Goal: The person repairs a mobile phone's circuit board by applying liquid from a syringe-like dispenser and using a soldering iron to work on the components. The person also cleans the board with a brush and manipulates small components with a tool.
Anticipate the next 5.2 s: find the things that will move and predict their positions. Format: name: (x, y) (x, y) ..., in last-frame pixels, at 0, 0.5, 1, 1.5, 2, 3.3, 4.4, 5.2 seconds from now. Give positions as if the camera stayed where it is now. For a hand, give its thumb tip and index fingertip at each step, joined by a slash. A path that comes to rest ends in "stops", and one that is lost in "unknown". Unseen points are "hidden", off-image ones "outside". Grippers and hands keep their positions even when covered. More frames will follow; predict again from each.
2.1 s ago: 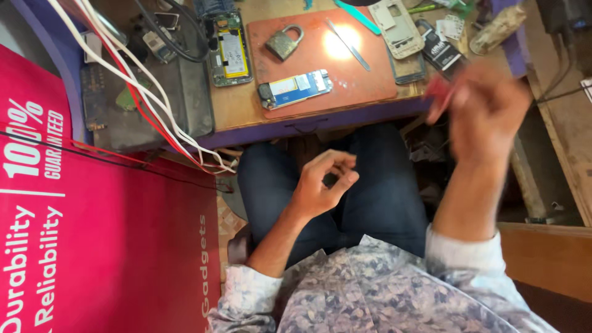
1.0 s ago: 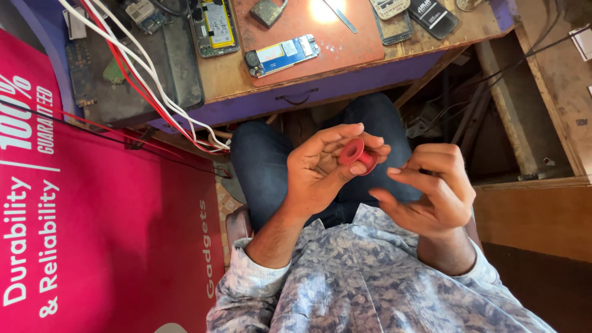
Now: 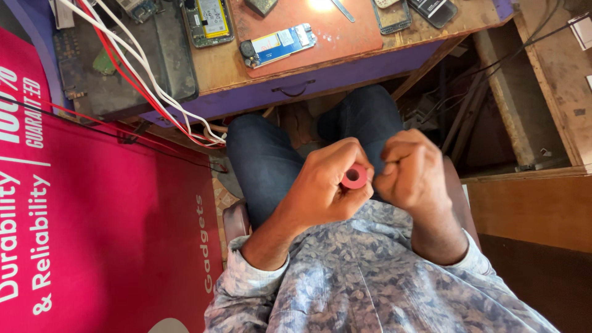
red wire spool: (354, 177) (347, 177) (352, 171) (341, 171) (349, 171) (348, 154) (296, 126) (295, 125)
left hand: (367, 180)/(361, 174) (361, 186)/(358, 175) (366, 176)/(364, 168) (359, 178)/(357, 170) (372, 181)/(367, 168) (366, 153)/(359, 148) (311, 119)/(306, 119) (307, 120)/(303, 119)
right hand: (386, 153)/(394, 154) (374, 163)/(386, 167) (373, 159)/(384, 165) (390, 160)/(399, 157) (372, 159)/(387, 161) (378, 150)/(382, 143) (460, 127)/(459, 122) (419, 166)/(418, 158)

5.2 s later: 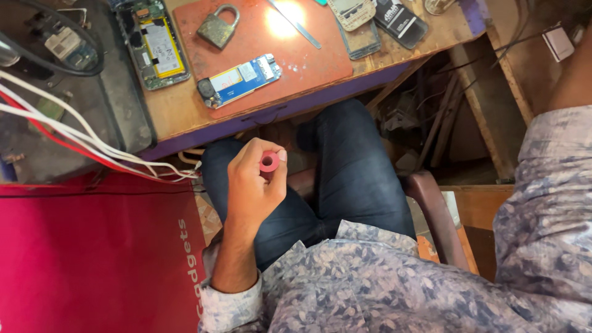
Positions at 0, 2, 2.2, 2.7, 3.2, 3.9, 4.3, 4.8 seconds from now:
red wire spool: (269, 162) (244, 145) (243, 119) (260, 102) (262, 103) (266, 103) hidden hidden
blue phone circuit board: (240, 80) (240, 80) (240, 80) (236, 89) (242, 93) (248, 97) (248, 97) (252, 104)
blue syringe with green plunger: hidden outside (364, 26) (324, 37) (343, 53) (351, 102) (322, 105) (329, 101)
left hand: (282, 154)/(277, 154) (256, 138)/(248, 135) (251, 114)/(242, 110) (260, 97)/(254, 88) (264, 94)/(259, 90) (268, 99)/(262, 88) stops
right hand: (402, 168)/(400, 160) outside (352, 30)/(361, 20) (321, 56)/(312, 38) (332, 44)/(344, 34) (349, 119)/(352, 116) (334, 112)/(330, 116) (280, 107)/(291, 93)

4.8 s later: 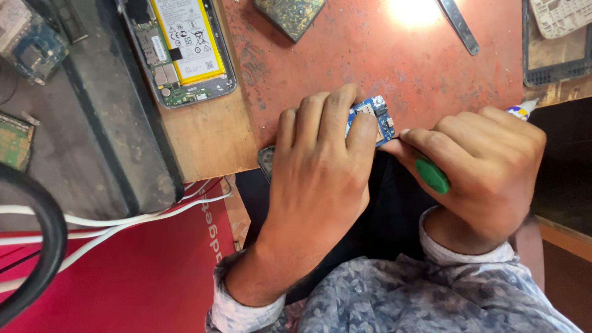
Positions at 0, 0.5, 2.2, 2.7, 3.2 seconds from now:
blue phone circuit board: (338, 134) (338, 131) (335, 145) (333, 144) (347, 149)
blue syringe with green plunger: (472, 146) (489, 157) (544, 4) stops
left hand: (363, 137)/(360, 121) (363, 128)/(358, 122) (355, 128)/(358, 119) (350, 128)/(354, 121) (362, 128)/(363, 127)
right hand: (384, 146)/(415, 134) (413, 182)/(445, 146) unknown

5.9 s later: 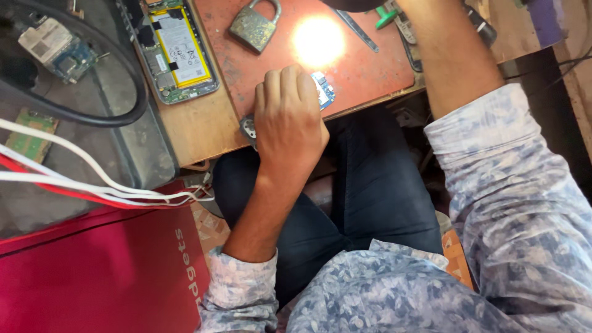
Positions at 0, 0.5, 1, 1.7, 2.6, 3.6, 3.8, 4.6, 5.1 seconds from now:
teal toothbrush: hidden (353, 93) (341, 114) (343, 112) (341, 115) (336, 103) (344, 118) (342, 115) (338, 108)

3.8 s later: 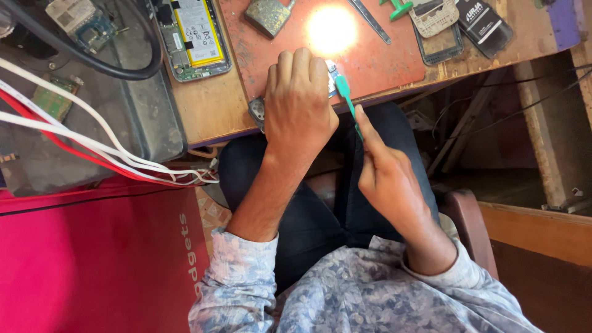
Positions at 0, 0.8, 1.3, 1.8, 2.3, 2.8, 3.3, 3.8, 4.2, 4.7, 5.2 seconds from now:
teal toothbrush: (352, 106) (350, 103) (346, 96) (347, 87) (350, 103) (352, 97) (349, 90) (354, 108) (354, 109) (349, 93) (356, 101)
right hand: (369, 150)/(358, 101) (369, 150)/(357, 95) (364, 131)/(354, 87) (365, 127)/(356, 79) (368, 136)/(357, 92) (369, 126)/(358, 85) (366, 125)/(358, 83) (368, 133)/(356, 99) (370, 132)/(358, 98) (366, 125)/(356, 91) (372, 131)/(361, 96)

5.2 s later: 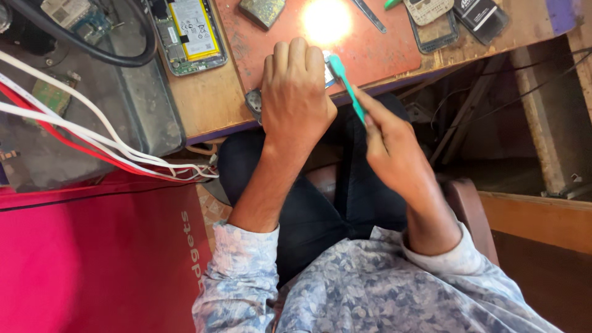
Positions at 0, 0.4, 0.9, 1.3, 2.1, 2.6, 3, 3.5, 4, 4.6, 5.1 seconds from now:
red wire spool: hidden hidden hidden hidden (322, 80) (328, 95) (336, 101) hidden hidden hidden (350, 130)
blue phone circuit board: (301, 83) (300, 83) (302, 86) (303, 84) (320, 79) (342, 83) (344, 89) (332, 105) (334, 115) (334, 116) (338, 126)
teal toothbrush: (351, 92) (353, 101) (374, 126) (402, 43) (350, 19) stops
left hand: (315, 81)/(315, 70) (315, 81)/(315, 69) (313, 84)/(314, 72) (311, 81)/(312, 71) (322, 75)/(319, 63) (344, 83)/(335, 75) (340, 91)/(341, 76) (362, 116)/(365, 102) (368, 122)/(370, 109) (368, 123)/(371, 107) (362, 124)/(371, 111)
right hand: (368, 121)/(356, 87) (372, 125)/(358, 91) (398, 144)/(385, 114) (415, 79)/(414, 42) (343, 84)/(351, 67) (365, 87)/(377, 65) (367, 97)/(377, 80) (382, 92)/(384, 83) (387, 98)/(390, 88) (393, 102)/(391, 86) (395, 107)/(390, 101)

